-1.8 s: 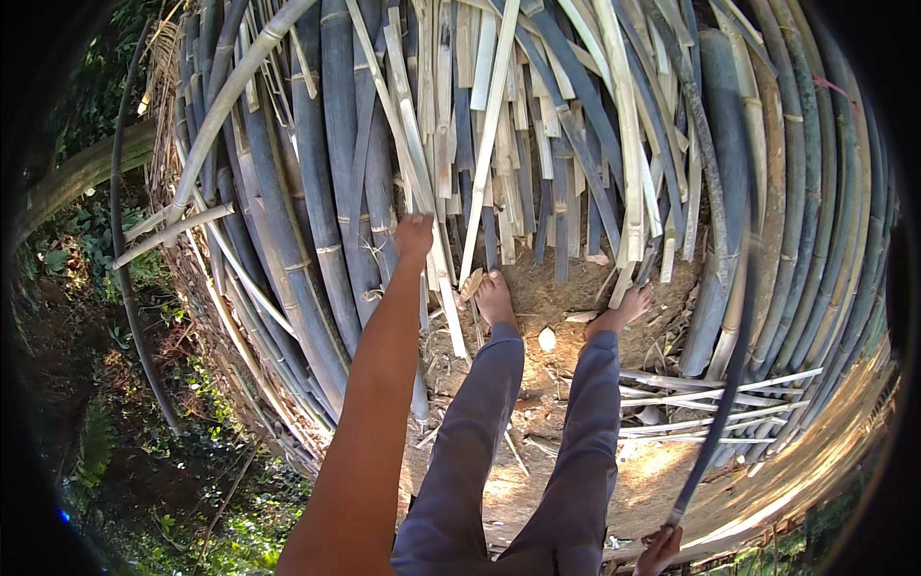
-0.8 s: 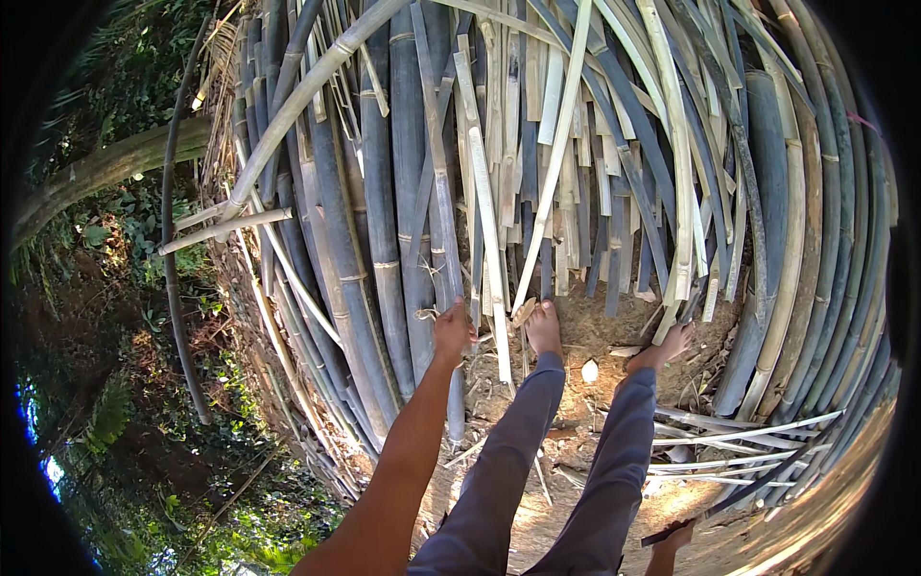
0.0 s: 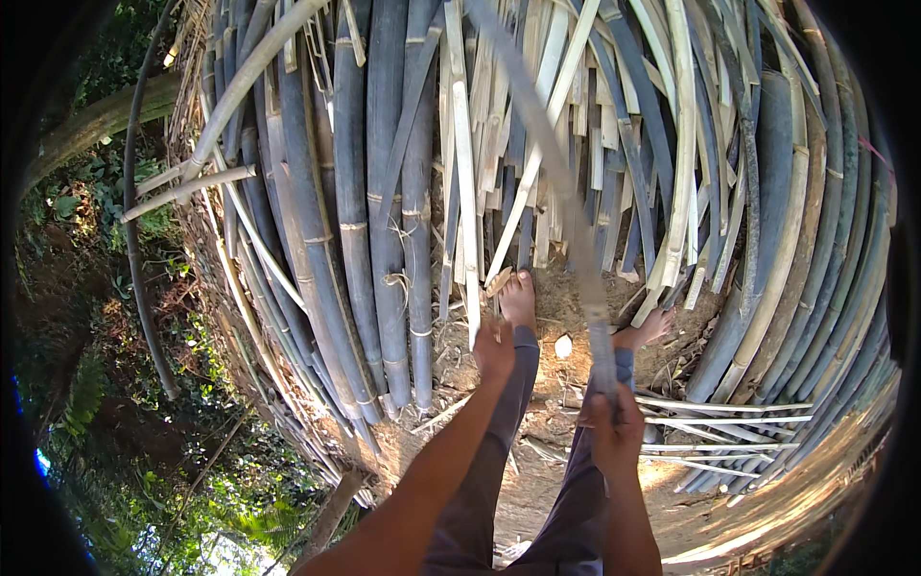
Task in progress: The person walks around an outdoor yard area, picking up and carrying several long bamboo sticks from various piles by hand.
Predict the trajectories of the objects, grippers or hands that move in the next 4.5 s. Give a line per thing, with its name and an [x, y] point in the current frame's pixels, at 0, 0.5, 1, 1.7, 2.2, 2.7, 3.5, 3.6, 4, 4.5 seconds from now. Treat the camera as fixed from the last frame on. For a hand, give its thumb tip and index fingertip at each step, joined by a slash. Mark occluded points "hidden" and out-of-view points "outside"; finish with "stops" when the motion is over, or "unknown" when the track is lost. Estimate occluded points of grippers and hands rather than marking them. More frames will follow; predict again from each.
grey bamboo strip: [554, 166] [683, 118] stops
dark bamboo strip: [465, 166] [443, 212] [569, 230] hidden hidden hidden hidden hidden hidden hidden
dark bamboo strip: hidden hidden hidden [461, 130] [407, 212] [511, 162] [741, 336] [774, 397] [733, 409] hidden
pair of tan bamboo strips: hidden hidden hidden [447, 136] [397, 230] [415, 266] [378, 259] [385, 255] [433, 248] [749, 203]
left hand: [513, 325]/[504, 331] [450, 296]/[450, 291] [506, 305]/[508, 310] [452, 222]/[445, 226] [394, 286]/[402, 304] [430, 342]/[432, 349] [377, 388]/[394, 388] [379, 392]/[397, 389] [405, 401]/[418, 393] [648, 326]/[654, 299]
right hand: [600, 393]/[599, 387] [611, 353]/[634, 319] [620, 379]/[622, 374] [692, 493]/[705, 492] [626, 392]/[641, 371] [500, 295]/[500, 295] [664, 571]/[677, 569] outside [646, 530]/[654, 535] [579, 429]/[595, 407]

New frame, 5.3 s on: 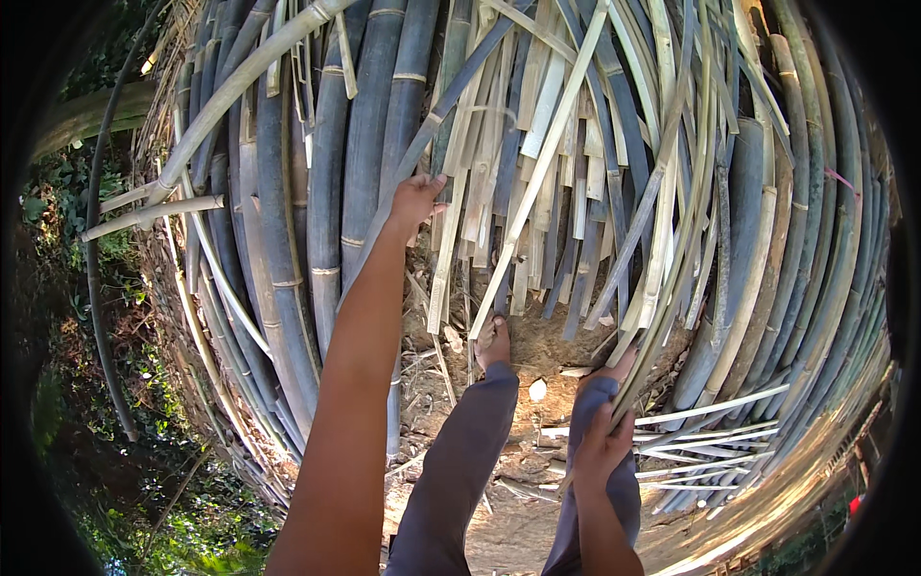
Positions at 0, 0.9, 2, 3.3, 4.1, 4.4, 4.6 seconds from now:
pair of tan bamboo strips: [695, 216] [660, 170] stops
dark green bamboo strip: [452, 79] [583, 339] [698, 409] stops
narrow pale bamboo strip: hidden hidden [404, 167] [425, 188] stops
left hand: [444, 176]/[443, 189] [478, 453]/[482, 444] [418, 244]/[414, 242] [461, 192]/[442, 188] [483, 135]/[448, 133] [496, 143]/[459, 129] [486, 140]/[462, 127]
right hand: [606, 406]/[608, 406] [613, 528]/[607, 525] [619, 502]/[635, 495] [519, 436]/[526, 406] [540, 397]/[551, 363] stops

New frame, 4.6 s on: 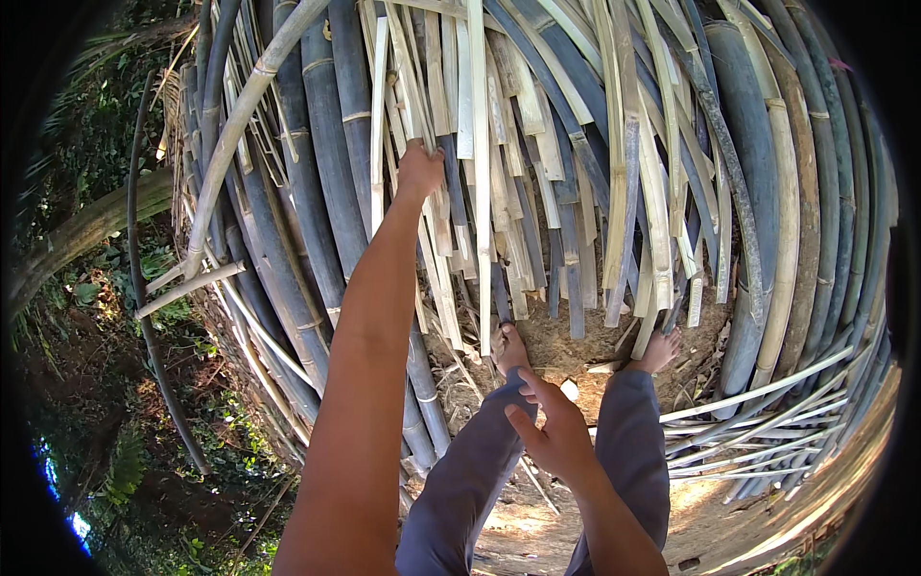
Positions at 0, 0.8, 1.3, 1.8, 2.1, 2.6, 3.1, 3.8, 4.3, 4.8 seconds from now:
pair of tan bamboo strips: [614, 130] [614, 130] [614, 130] [614, 130] [614, 130] [625, 94] [623, 145] [694, 379] [696, 401] [834, 357]
dark bamboo strip with tan underside: [409, 79] [354, 171] [522, 447] hidden [825, 490] hidden hidden hidden hidden hidden
thin tan bamboo strip: hidden hidden hidden hidden hidden [647, 74] [644, 58] [740, 304] [776, 338] [827, 290]
left hand: [438, 150]/[416, 144] [376, 346]/[395, 342] [486, 547]/[518, 538] [520, 575]/[528, 550] [413, 426]/[417, 409] [646, 246]/[607, 227] [614, 278]/[611, 282] [594, 467]/[595, 485] [523, 513]/[527, 526] [595, 565]/[590, 553]
right hand: [512, 411]/[526, 373] [528, 419]/[538, 389] [467, 415]/[494, 381] [803, 534]/[816, 508] [781, 503]/[787, 501] [752, 409]/[775, 406] [658, 174]/[673, 163] [650, 459]/[632, 445] [609, 500]/[622, 479] [694, 498]/[695, 455]

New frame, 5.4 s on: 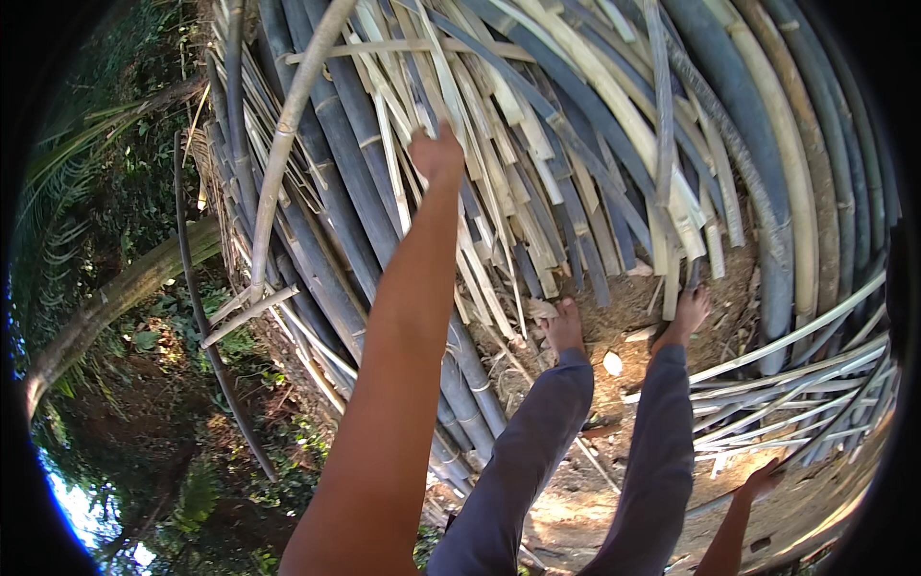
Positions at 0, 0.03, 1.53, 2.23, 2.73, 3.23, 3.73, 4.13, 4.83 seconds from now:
tan bamboo strip: hidden hidden [409, 162] [469, 309] [527, 319] [833, 395] [818, 438] hidden hidden
dark bamboo strip with pale underside: [554, 122] [554, 122] [565, 132] [536, 304] [529, 313] [852, 380] [827, 416] hidden hidden
short two-tone bamboo strip: [410, 46] [410, 46] [410, 46] [410, 46] [410, 46] [410, 46] [448, 95] [454, 155] [445, 239]
long wide pale bamboo strip: hidden hidden hidden hidden hidden [605, 80] [605, 80] [605, 158] [548, 160]
slim two-tone bamboo strip: hidden hidden hidden hidden hidden hidden hidden [461, 192] [398, 242]
left hand: [449, 123]/[431, 132] [442, 110]/[420, 121] [433, 267]/[436, 280] [493, 459]/[518, 459] [590, 509]/[591, 494] [535, 240]/[518, 229] [519, 99]/[507, 83] [479, 158]/[481, 150] [482, 274]/[457, 249]
right hand: [777, 456]/[786, 466] [775, 451]/[785, 461] [626, 235]/[636, 205] [582, 402]/[602, 379] [550, 379]/[562, 357] [753, 514]/[756, 514] [767, 455]/[766, 470] [755, 391]/[781, 374] [607, 370]/[614, 335]

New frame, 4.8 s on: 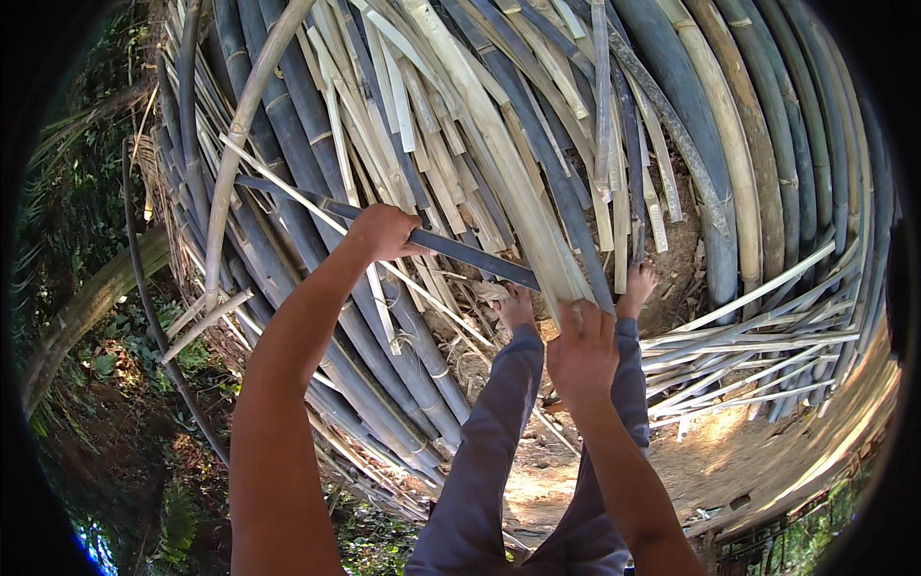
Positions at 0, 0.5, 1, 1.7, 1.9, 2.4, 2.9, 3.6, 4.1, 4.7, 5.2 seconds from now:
short two-tone bamboo strip: [389, 228] [416, 272] [657, 272] hidden hidden hidden hidden hidden hidden hidden hidden
long wide pale bamboo strip: [497, 144] [562, 130] [562, 130] [562, 130] [562, 130] [562, 130] [562, 130] hidden hidden hidden hidden
slim two-tone bamboo strip: [345, 233] [386, 270] [386, 277] [380, 291] [384, 316] [436, 227] hidden hidden hidden hidden hidden
grey bamboo strip: hidden hidden hidden hidden hidden [367, 146] [366, 111] [475, 288] [772, 373] hidden hidden
dark olive bamboo strip: hidden hidden hidden hidden hidden hidden hidden hidden [375, 148] [320, 184] [442, 247]
left hand: [430, 258]/[402, 236] [423, 299]/[420, 282] [530, 298]/[509, 251] [397, 296]/[396, 297] [382, 303]/[395, 299] [405, 226]/[430, 221] [394, 187]/[390, 189] [522, 460]/[569, 474] [418, 216]/[390, 211] [331, 302]/[363, 316] [521, 448]/[535, 456]
right hand: [562, 339]/[565, 305] [521, 410]/[537, 357] [676, 437]/[669, 442] [716, 434]/[717, 436] [693, 396]/[704, 376] [501, 375]/[497, 378] [586, 266]/[615, 228] [553, 416]/[554, 402] [725, 436]/[712, 439] [669, 387]/[681, 373] [486, 369]/[492, 360]

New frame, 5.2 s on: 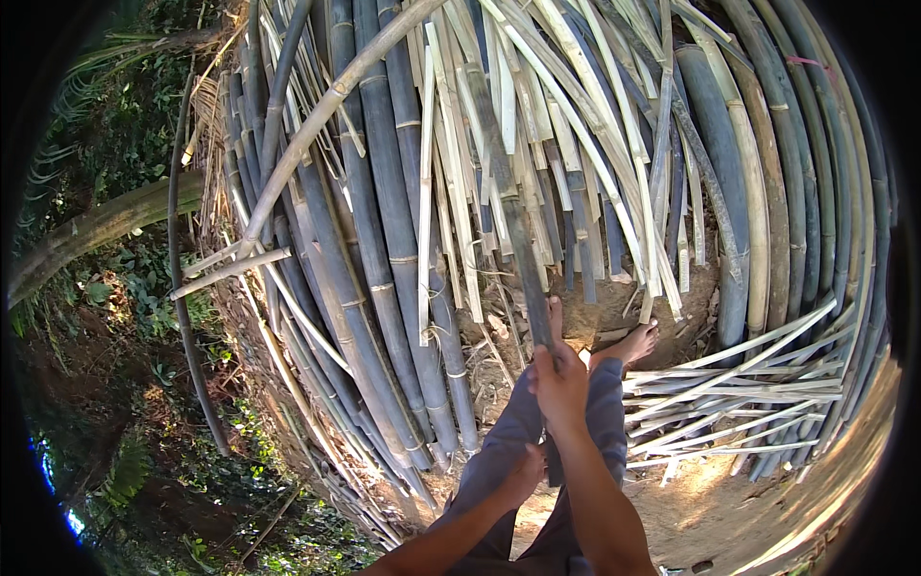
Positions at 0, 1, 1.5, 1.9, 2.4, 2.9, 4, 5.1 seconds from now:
blue-grey bamboo strip: hidden [452, 147] [474, 224] [663, 282] [752, 443] hidden hidden hidden
blue-grey bamboo strip: hidden hidden hidden hidden [483, 170] [484, 180] [568, 242] hidden
left hand: [547, 436]/[553, 451] [465, 230]/[471, 237] [485, 377]/[506, 397] [511, 359]/[538, 370] [493, 229]/[485, 225] [487, 222]/[485, 228] [528, 411]/[530, 410] [479, 184]/[485, 188]
right hand: [537, 350]/[538, 346] [691, 446]/[705, 447] [512, 358]/[517, 337] [635, 429]/[631, 431] [707, 462]/[699, 465] [672, 428]/[684, 427] [583, 383]/[578, 386] [663, 469]/[671, 470]

